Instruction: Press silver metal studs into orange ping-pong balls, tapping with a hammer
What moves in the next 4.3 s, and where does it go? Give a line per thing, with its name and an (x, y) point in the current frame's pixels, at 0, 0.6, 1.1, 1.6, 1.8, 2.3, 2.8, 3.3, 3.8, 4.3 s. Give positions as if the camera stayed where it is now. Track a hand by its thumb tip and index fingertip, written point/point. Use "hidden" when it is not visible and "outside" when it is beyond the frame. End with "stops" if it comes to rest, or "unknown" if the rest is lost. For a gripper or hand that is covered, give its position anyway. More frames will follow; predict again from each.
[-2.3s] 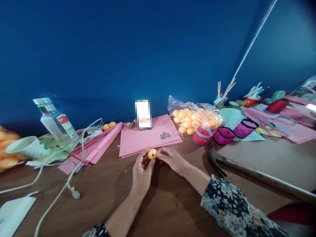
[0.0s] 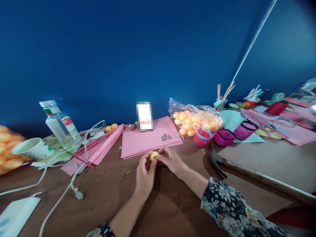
claw hammer with wooden handle: (251, 175) (251, 175) (251, 175) (251, 175) (251, 175) (251, 175) (251, 175) (252, 174) (253, 175) (229, 190)
right hand: (157, 155)/(160, 156) (157, 158)/(155, 154) (156, 161)/(154, 153) (156, 162)/(154, 154) (157, 161)/(154, 152) (158, 161)/(155, 154) (212, 169)/(210, 158) (244, 171)/(237, 161) (244, 174)/(236, 166) (229, 195)/(220, 182)

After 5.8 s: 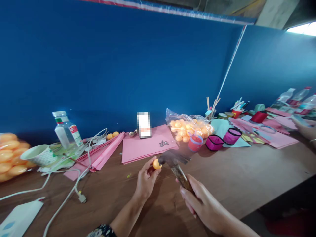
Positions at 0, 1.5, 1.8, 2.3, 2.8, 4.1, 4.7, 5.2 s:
claw hammer with wooden handle: (184, 182) (184, 182) (183, 182) (183, 181) (191, 181) (241, 171) (238, 169) (238, 169)
right hand: (183, 188)/(184, 193) (183, 187)/(184, 192) (182, 188)/(184, 193) (182, 187)/(182, 191) (190, 186)/(189, 185) (228, 168)/(221, 161) (172, 149)/(168, 147) (170, 145)/(166, 143)

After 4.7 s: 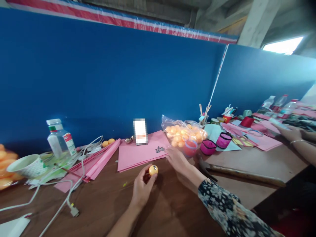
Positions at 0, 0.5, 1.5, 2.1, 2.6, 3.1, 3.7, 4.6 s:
orange ping-pong ball with studs: (154, 170) (153, 171) (152, 169) (146, 167) stops
left hand: (156, 174)/(152, 164) (156, 175)/(153, 165) (155, 173)/(150, 162) (147, 169)/(144, 161) (145, 168)/(143, 161) (145, 168)/(144, 162) stops
right hand: (168, 155)/(164, 153) (166, 151)/(162, 149) (167, 149)/(166, 150) (156, 164)/(155, 165) (154, 165)/(153, 164) (155, 164)/(154, 164) (152, 167)/(152, 169) (152, 167)/(153, 171)

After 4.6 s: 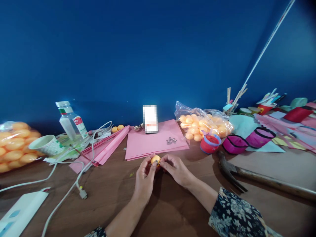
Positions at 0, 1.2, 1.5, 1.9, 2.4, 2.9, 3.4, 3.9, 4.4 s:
right hand: (161, 162)/(162, 166) (161, 163)/(161, 166) (160, 163)/(161, 165) (160, 163)/(162, 160) (161, 162)/(161, 160) (161, 162)/(160, 158) (164, 158)/(160, 155) (178, 146)/(174, 144) (180, 144)/(175, 143)

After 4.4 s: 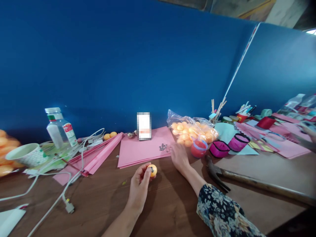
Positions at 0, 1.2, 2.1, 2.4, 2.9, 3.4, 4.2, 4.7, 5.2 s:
orange ping-pong ball with studs: (152, 170) (151, 170) (149, 166) stops
left hand: (150, 169)/(151, 164) (150, 169)/(149, 161) (147, 167)/(145, 158) stops
right hand: (172, 150)/(168, 149) (171, 152)/(169, 153) (167, 154)/(165, 154) (154, 168)/(154, 170) (154, 167)/(154, 170) (155, 167)/(154, 171) (153, 168)/(153, 172) stops

